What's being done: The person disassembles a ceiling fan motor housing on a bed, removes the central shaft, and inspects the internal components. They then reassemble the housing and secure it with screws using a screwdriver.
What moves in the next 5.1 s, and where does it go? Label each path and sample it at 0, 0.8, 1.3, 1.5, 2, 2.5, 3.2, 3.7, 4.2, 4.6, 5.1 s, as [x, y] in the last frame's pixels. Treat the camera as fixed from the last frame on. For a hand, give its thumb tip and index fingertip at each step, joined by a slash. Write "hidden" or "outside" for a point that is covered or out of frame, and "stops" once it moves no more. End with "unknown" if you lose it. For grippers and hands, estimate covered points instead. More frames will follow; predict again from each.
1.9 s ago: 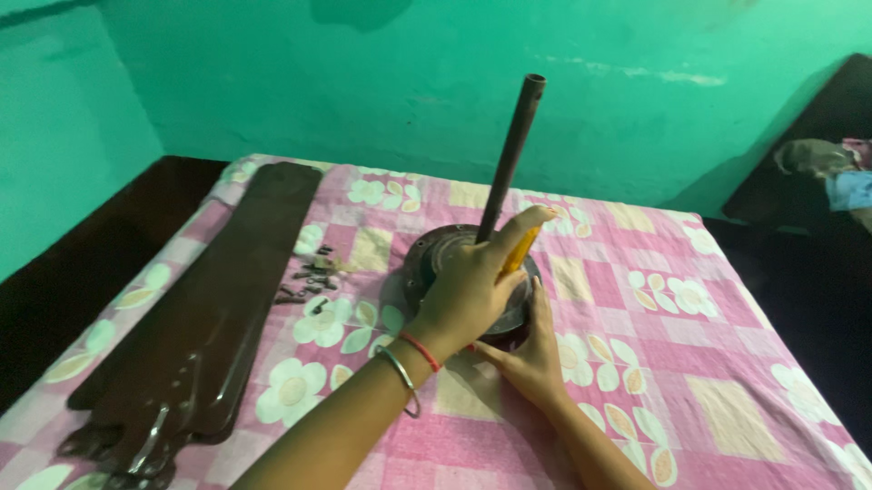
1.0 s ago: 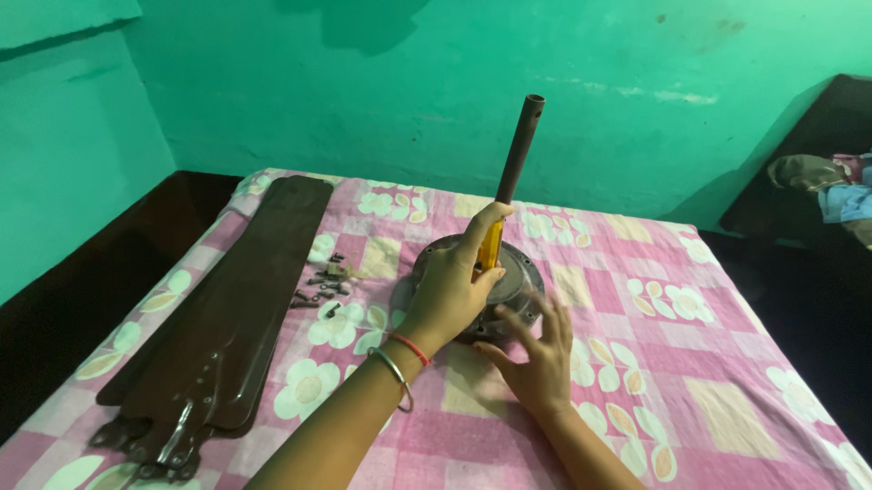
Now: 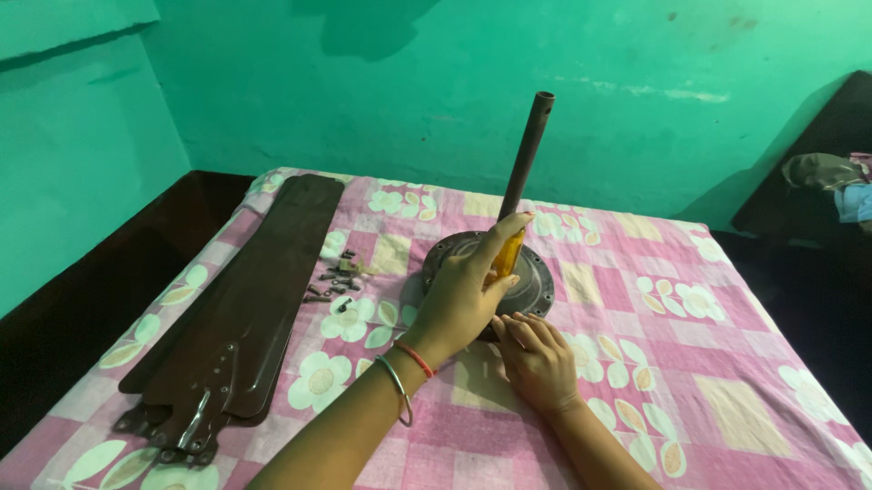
yellow-handled screwdriver: [505, 261] [389, 342] [388, 333] stops
left hand: [515, 279]/[521, 210] [399, 314]/[382, 296] [319, 281]/[319, 280] [322, 290]/[317, 287] [329, 291]/[319, 289] [492, 321]/[492, 303] [480, 342]/[483, 326] [482, 344]/[488, 325] [424, 288]/[424, 276] [304, 285]/[315, 280] [326, 277]/[326, 274]

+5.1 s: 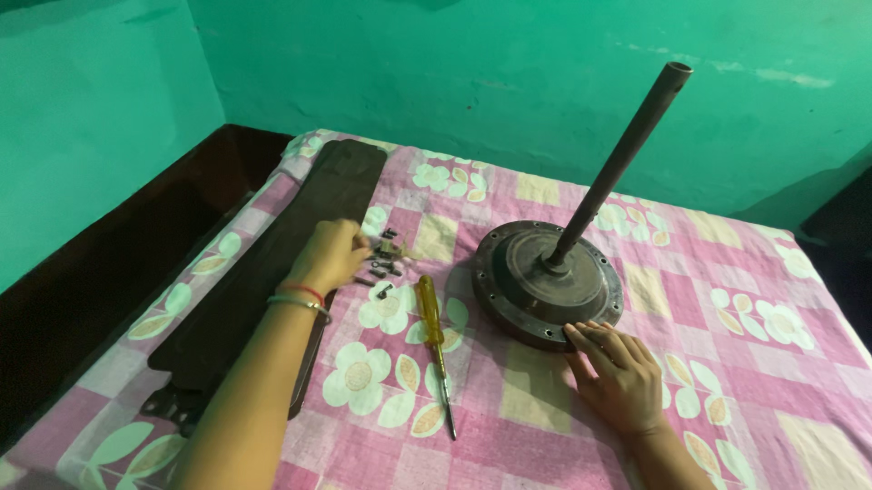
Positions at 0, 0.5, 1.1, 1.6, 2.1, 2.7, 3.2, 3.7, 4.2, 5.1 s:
yellow-handled screwdriver: [435, 335] [435, 335] [435, 335] [435, 335] [435, 335] [435, 335] [435, 335] [460, 407] [448, 288] [728, 246]
small metal screw: hidden [566, 315] [562, 325] [569, 330] [570, 331] [568, 329] [554, 328] stops
left hand: [370, 254]/[371, 251] [564, 318]/[567, 304] [558, 328]/[559, 319] [561, 333]/[563, 322] [559, 334]/[562, 326] [561, 338]/[565, 334] [538, 333]/[560, 325] [468, 313]/[444, 271] [439, 263]/[419, 209] [609, 240]/[615, 165]
right hand: [570, 350]/[567, 323] [576, 354]/[574, 325] [577, 354]/[574, 327] [578, 354]/[575, 327] [577, 354]/[575, 327] [572, 368]/[580, 325] [554, 338]/[577, 295] [551, 336]/[567, 313] [551, 334]/[567, 319] [551, 339]/[565, 323]

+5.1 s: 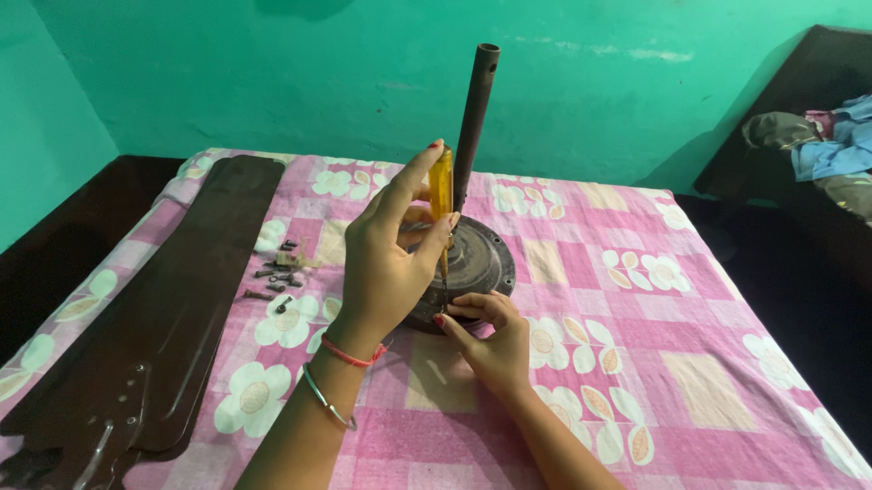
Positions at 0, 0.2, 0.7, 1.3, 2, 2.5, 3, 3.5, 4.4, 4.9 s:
yellow-handled screwdriver: [441, 204] [439, 207] [434, 204] [431, 206] [442, 206] [448, 210] [448, 210] [451, 202] [459, 209] [462, 202]
left hand: [453, 218]/[434, 148] [448, 217]/[426, 148] [442, 214]/[420, 147] [460, 207]/[427, 154] [465, 213]/[441, 142] [471, 216]/[451, 137] [470, 214]/[449, 142] [473, 203]/[458, 137] [482, 215]/[471, 150] [483, 198]/[473, 145]

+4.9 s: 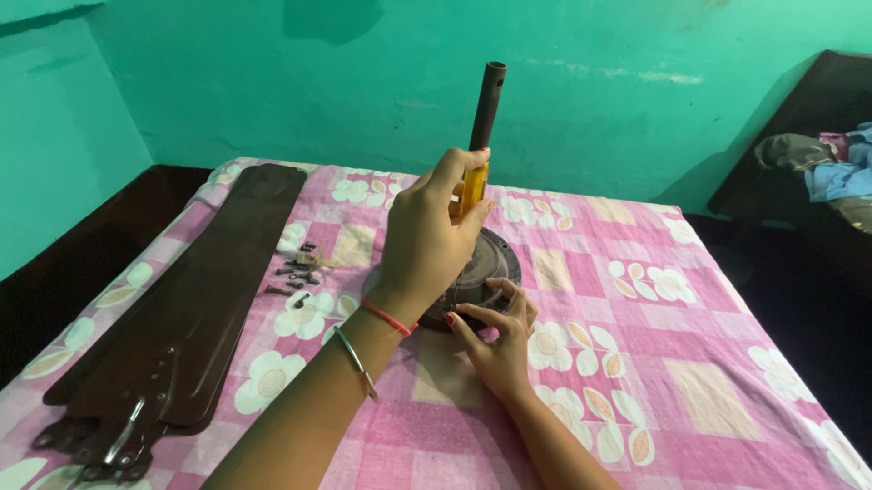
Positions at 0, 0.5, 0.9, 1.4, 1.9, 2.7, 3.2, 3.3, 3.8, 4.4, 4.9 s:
left hand: [492, 201]/[483, 152] [482, 191]/[475, 151] [484, 188]/[479, 137] [493, 188]/[491, 137] [500, 200]/[501, 149] [497, 205]/[495, 148] [491, 197]/[491, 139] [489, 197]/[486, 140] [489, 208]/[484, 150] [493, 198]/[494, 142] [494, 206]/[491, 149]

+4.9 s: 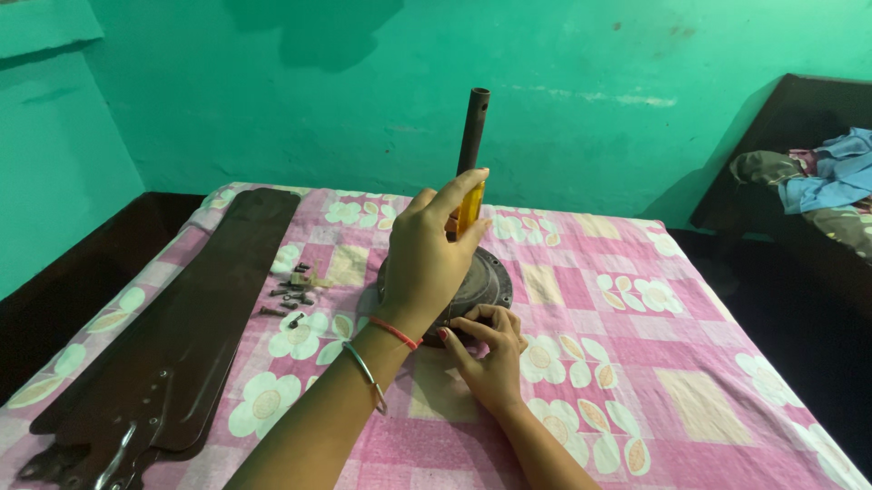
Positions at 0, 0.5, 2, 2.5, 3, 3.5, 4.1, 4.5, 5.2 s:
yellow-handled screwdriver: [467, 220] [469, 219] [465, 215] [470, 217] [468, 218] [467, 217] [466, 221] [464, 220] [376, 260]
left hand: [484, 225]/[480, 171] [482, 222]/[482, 158] [481, 221]/[480, 162] [482, 229]/[485, 163] [479, 235]/[480, 166] [474, 238]/[474, 170] [475, 241]/[476, 172] [472, 240]/[475, 172] [381, 249]/[330, 194]

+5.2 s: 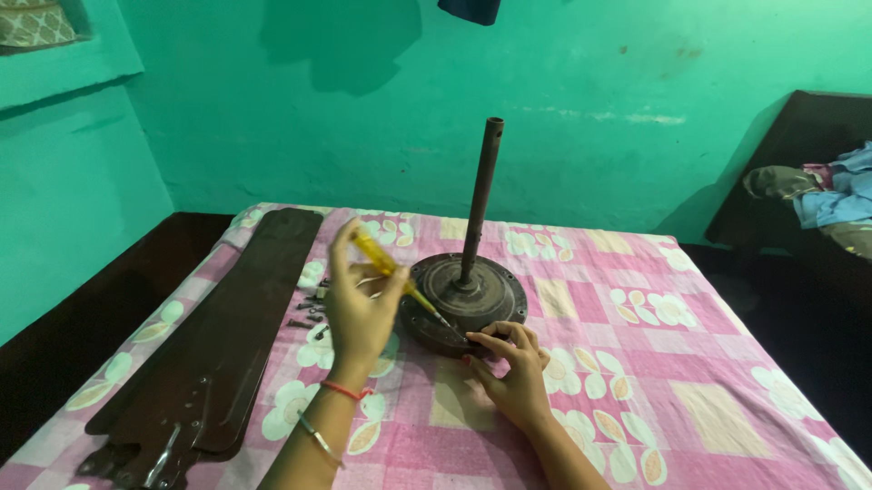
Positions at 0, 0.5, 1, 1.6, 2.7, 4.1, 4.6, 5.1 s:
yellow-handled screwdriver: [402, 279] [414, 372] [429, 391] stops
fan motor housing with rod: [465, 298] [465, 298] [445, 296] [444, 299] [433, 294] [416, 297] [424, 296] [414, 293]
left hand: [404, 268]/[357, 218] [395, 336]/[380, 327] [427, 359]/[433, 342] [424, 351]/[434, 331] [436, 358]/[443, 342] [411, 357]/[420, 334] [410, 352]/[422, 332] [422, 359]/[433, 337]
right hand: [468, 367]/[470, 338] [479, 365]/[468, 341] [456, 371]/[454, 338] [469, 364]/[456, 340] [491, 361]/[487, 341] [483, 363]/[472, 345] [482, 365]/[472, 343] [493, 361]/[483, 341]

